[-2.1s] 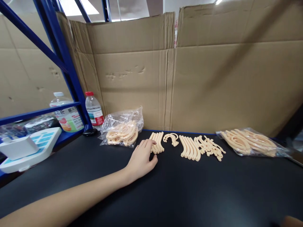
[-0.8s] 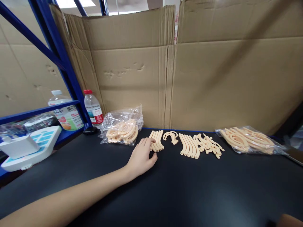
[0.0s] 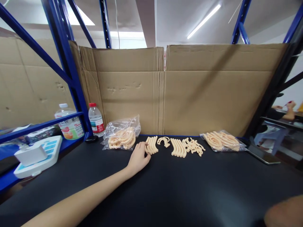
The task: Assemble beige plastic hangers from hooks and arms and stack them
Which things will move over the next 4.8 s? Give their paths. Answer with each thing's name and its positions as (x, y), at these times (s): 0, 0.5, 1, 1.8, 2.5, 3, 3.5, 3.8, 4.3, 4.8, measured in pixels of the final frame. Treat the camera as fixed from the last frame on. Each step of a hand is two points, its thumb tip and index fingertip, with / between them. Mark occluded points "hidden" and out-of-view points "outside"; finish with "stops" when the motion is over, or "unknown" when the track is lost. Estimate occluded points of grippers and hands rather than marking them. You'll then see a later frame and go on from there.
beige plastic hanger arm: (147, 143) (147, 143) (147, 143) (147, 143) (147, 143) (147, 143) (148, 140) (147, 142) (150, 148) (149, 154)
left hand: (146, 153)/(149, 147) (146, 155)/(148, 148) (148, 156)/(150, 148) (161, 165)/(162, 150) (149, 156)/(150, 144) (149, 157)/(152, 147) (144, 154)/(151, 149) (146, 153)/(152, 154) (150, 151)/(154, 152) (154, 155)/(153, 155)

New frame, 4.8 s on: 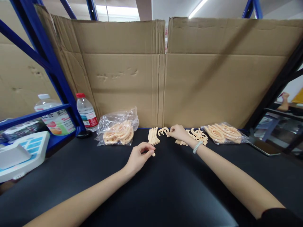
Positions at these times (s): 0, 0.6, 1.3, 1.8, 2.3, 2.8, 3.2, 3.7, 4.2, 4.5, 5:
beige plastic hanger arm: (149, 151) (154, 148) (153, 156) (155, 152) (154, 152) (153, 147) (156, 145) (152, 143) (151, 143) (152, 144) (156, 146)
beige plastic hanger hook: (166, 130) (180, 137) (172, 138) (171, 138) (170, 139) (171, 137) (171, 136) (169, 135) (166, 136) (166, 136) (167, 146)
left hand: (155, 151)/(154, 151) (166, 157)/(161, 155) (167, 160)/(160, 163) (169, 162)/(159, 164) (169, 162)/(160, 163) (168, 159)/(159, 156) (170, 158)/(164, 157) (165, 154)/(159, 153) (163, 152)/(157, 152) (165, 154)/(159, 151) (169, 158)/(160, 153)
right hand: (169, 133)/(171, 136) (171, 150)/(173, 151) (169, 155)/(170, 158) (166, 158)/(169, 161) (165, 160)/(169, 161) (164, 157)/(169, 159) (164, 153)/(167, 159) (178, 142)/(172, 138) (180, 134)/(176, 135) (181, 138)/(179, 138) (170, 153)/(169, 149)

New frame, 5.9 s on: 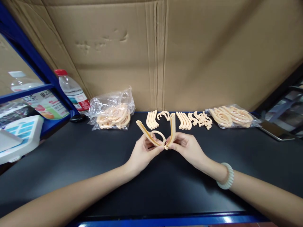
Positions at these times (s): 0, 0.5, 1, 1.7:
beige plastic hanger hook: (160, 134) (163, 127) (170, 119) (168, 125)
beige plastic hanger arm: (173, 131) (181, 133) (186, 133) (186, 136)
left hand: (165, 147)/(155, 141) (163, 144)/(154, 139) (150, 134)/(145, 130) (147, 137)/(148, 138)
right hand: (167, 145)/(168, 144) (169, 144)/(171, 140) (189, 134)/(189, 134) (190, 137)/(192, 137)

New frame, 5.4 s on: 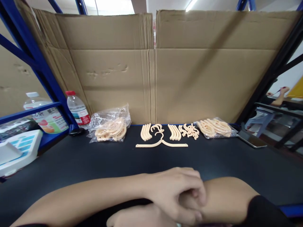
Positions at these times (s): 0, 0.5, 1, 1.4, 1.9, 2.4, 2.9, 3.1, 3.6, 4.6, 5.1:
beige plastic hanger arm: (142, 132) (142, 132) (142, 132) (142, 132) (140, 135) (139, 135) (145, 143) (148, 138) (142, 144) (142, 146) (142, 143)
beige plastic hanger hook: (158, 126) (158, 126) (158, 126) (158, 126) (156, 126) (157, 125) (158, 131) (159, 132) (157, 134) stops
left hand: (203, 223)/(201, 206) (199, 221)/(198, 201) (168, 170)/(171, 170) (139, 136)/(144, 135) (140, 138)/(145, 139) (141, 138)/(143, 140) (152, 142)/(153, 143) (155, 147)/(150, 136) (154, 149)/(149, 149) (158, 152)/(150, 153) (158, 150)/(152, 148)

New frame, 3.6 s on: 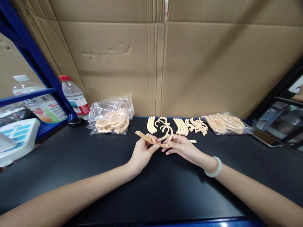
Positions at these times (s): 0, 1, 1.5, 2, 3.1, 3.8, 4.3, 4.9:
beige plastic hanger arm: (150, 140) (150, 143) (151, 139) (153, 136) (150, 134) (151, 133) (152, 135) (156, 134)
beige plastic hanger hook: (171, 131) (169, 133) (171, 133) (169, 129) (166, 129) (163, 131) (161, 137) (166, 136)
beige plastic hanger arm: (177, 125) (177, 125) (177, 125) (177, 125) (182, 125) (180, 124) (175, 128) (175, 133)
left hand: (161, 144)/(155, 145) (165, 148)/(156, 149) (166, 146)/(158, 143) (167, 147)/(160, 142) (165, 143)/(158, 140) (164, 144)/(157, 139) (166, 147)/(159, 140) (169, 149)/(162, 142)
right hand: (166, 142)/(166, 144) (165, 145)/(169, 146) (165, 145)/(168, 146) (166, 140)/(167, 141) (185, 119)/(181, 121) (179, 135)/(181, 125) (169, 144)/(169, 139) (168, 146)/(167, 144)

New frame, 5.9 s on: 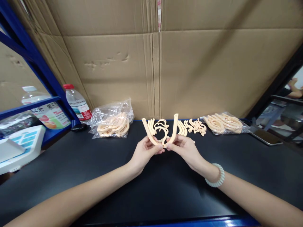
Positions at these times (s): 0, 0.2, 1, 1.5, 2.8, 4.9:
beige plastic hanger arm: (150, 136) (144, 132) (153, 146) (154, 144) (154, 145) (152, 146)
beige plastic hanger hook: (164, 130) (158, 122) (169, 131) (169, 132) (167, 131) (166, 131)
beige plastic hanger arm: (175, 131) (180, 132) (181, 145) stops
left hand: (164, 146)/(159, 143) (152, 133)/(148, 133) (146, 145)/(145, 144) (145, 144)/(146, 144) (149, 146)/(153, 142) (143, 134)/(148, 133)
right hand: (166, 145)/(167, 142) (178, 136)/(178, 133) (186, 144)/(188, 144) (189, 144)/(188, 142) (185, 138)/(186, 141) unknown

